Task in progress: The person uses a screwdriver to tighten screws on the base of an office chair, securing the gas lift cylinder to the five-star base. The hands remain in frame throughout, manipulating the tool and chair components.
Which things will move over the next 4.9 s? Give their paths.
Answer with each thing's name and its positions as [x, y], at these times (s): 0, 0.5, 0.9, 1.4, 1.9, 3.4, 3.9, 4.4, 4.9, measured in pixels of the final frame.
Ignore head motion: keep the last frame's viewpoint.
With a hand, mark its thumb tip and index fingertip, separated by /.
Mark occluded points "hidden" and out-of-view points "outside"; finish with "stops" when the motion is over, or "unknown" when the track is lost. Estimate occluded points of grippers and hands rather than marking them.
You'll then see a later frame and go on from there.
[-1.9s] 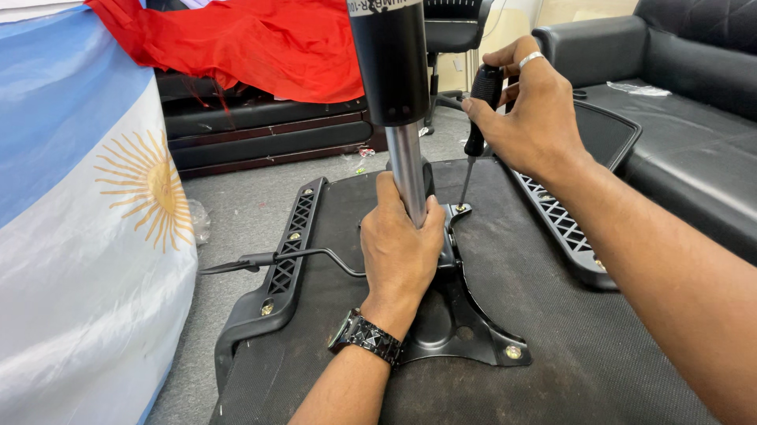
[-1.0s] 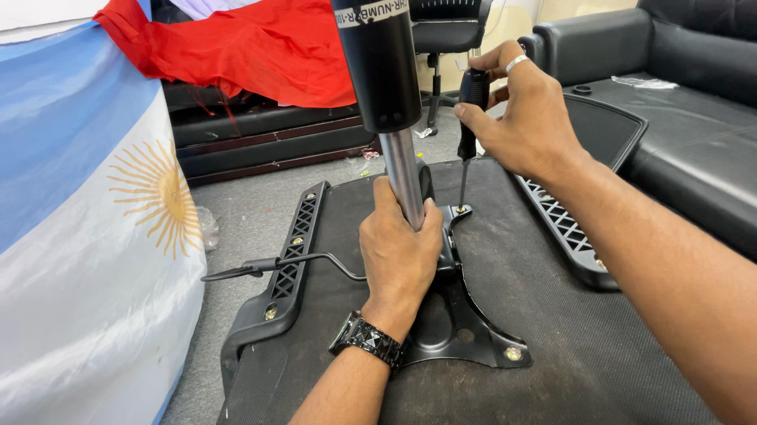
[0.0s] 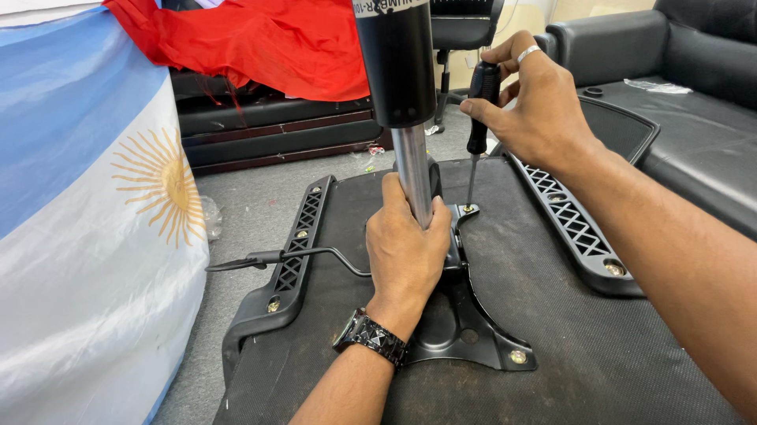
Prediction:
right hand: [471, 107]/[495, 62] [474, 100]/[493, 54] [474, 103]/[494, 58] [473, 101]/[491, 55] [471, 101]/[492, 60] [462, 101]/[489, 54] [462, 102]/[488, 56] [453, 102]/[485, 58] [456, 95]/[485, 53]

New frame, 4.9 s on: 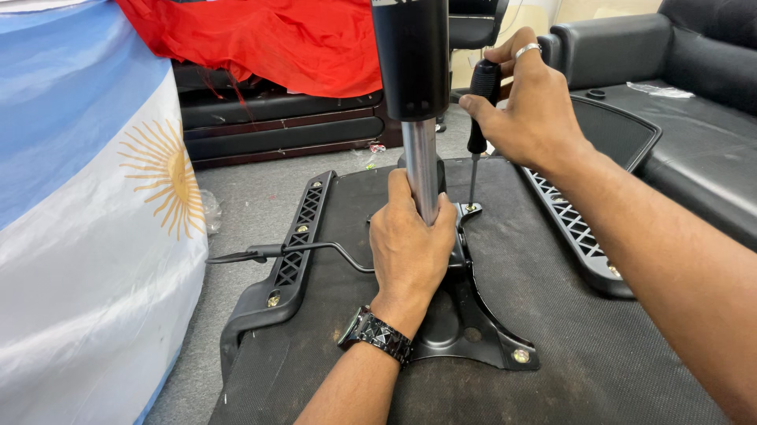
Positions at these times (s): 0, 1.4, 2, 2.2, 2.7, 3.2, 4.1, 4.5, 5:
black-handled screwdriver: [478, 133] [476, 136] [548, 123] [564, 189] [577, 179] [574, 214] [567, 215] [561, 217] [558, 222]
left hand: [445, 197]/[423, 190] [448, 195]/[422, 187] [442, 196]/[421, 192] [444, 196]/[425, 197] [444, 210]/[438, 214] [442, 214]/[435, 217] [441, 214]/[434, 220] [438, 213]/[430, 214] [426, 225]/[433, 216]
right hand: [466, 96]/[497, 56] [459, 100]/[487, 60] [555, 53]/[582, 30] [537, 116]/[538, 127] [597, 122]/[606, 146] [600, 186]/[623, 186] [591, 188]/[611, 186] [588, 196]/[590, 190] [588, 241]/[581, 215]

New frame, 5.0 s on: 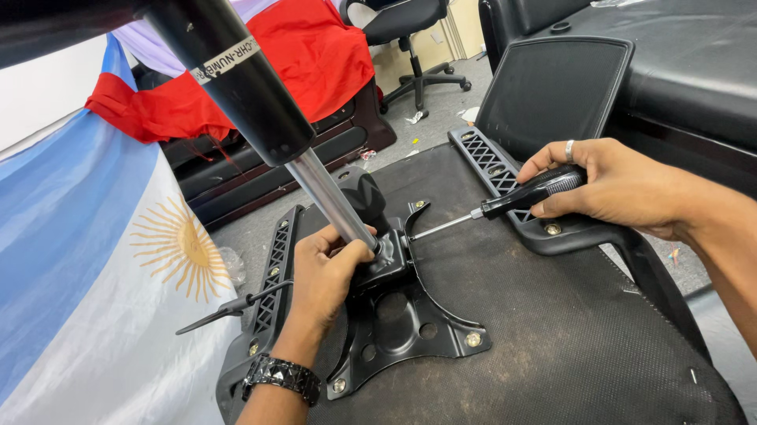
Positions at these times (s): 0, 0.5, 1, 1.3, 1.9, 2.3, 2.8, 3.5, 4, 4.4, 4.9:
black-handled screwdriver: [504, 203] [506, 206] [518, 212] [521, 210] [504, 212] [502, 211] [499, 208] [499, 204] [501, 201] [503, 203] [510, 202]
left hand: [366, 247]/[377, 234] [406, 250]/[401, 230] [407, 269]/[412, 238] [414, 267]/[412, 238] [401, 251]/[402, 238] [394, 243]/[381, 237] [369, 229]/[333, 226] [314, 189]/[370, 223] [325, 148]/[346, 158] [324, 203]/[324, 198] [474, 294]/[416, 255]
right hand: [535, 215]/[526, 189] [539, 216]/[532, 193] [548, 214]/[542, 200] [548, 213]/[547, 198] [518, 214]/[529, 203] [520, 216]/[531, 201] [516, 209]/[526, 203] [521, 208]/[530, 194] [522, 202]/[532, 193] [527, 207]/[536, 192] [536, 208]/[547, 192]

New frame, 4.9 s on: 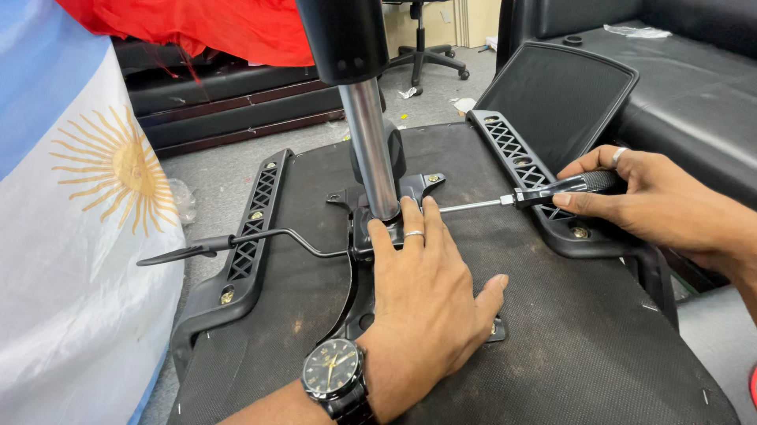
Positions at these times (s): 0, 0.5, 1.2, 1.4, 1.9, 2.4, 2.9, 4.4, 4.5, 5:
black-handled screwdriver: [532, 195] [531, 189] [526, 183] [527, 184] [525, 180] [520, 178] [522, 182] [534, 180] stops
left hand: [502, 280]/[437, 229] [490, 274]/[435, 251] [486, 261]/[437, 239] [488, 263]/[433, 230] [486, 256]/[439, 240] [487, 252]/[438, 245] [486, 256]/[432, 242] [496, 253]/[437, 235] stops
right hand: [562, 205]/[571, 192] [572, 199]/[575, 162] [585, 154]/[611, 151] [586, 154]/[611, 155] [586, 159]/[603, 148] [582, 160]/[604, 145] [580, 163]/[597, 149] [587, 152]/[622, 156] [585, 157]/[619, 154] [583, 151]/[616, 142]

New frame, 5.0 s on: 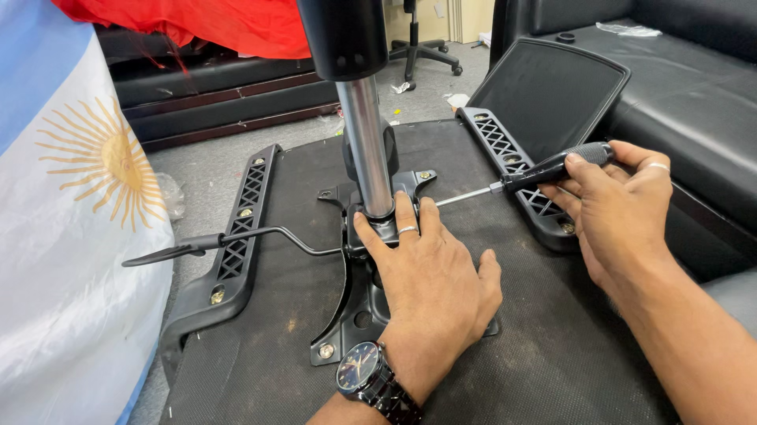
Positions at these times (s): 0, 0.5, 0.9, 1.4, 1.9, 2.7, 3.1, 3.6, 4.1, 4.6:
right hand: [577, 151]/[609, 143] [573, 148]/[619, 135] [574, 147]/[620, 135] [578, 149]/[621, 133] [579, 154]/[616, 132] [572, 147]/[622, 131] [576, 149]/[621, 141] stops

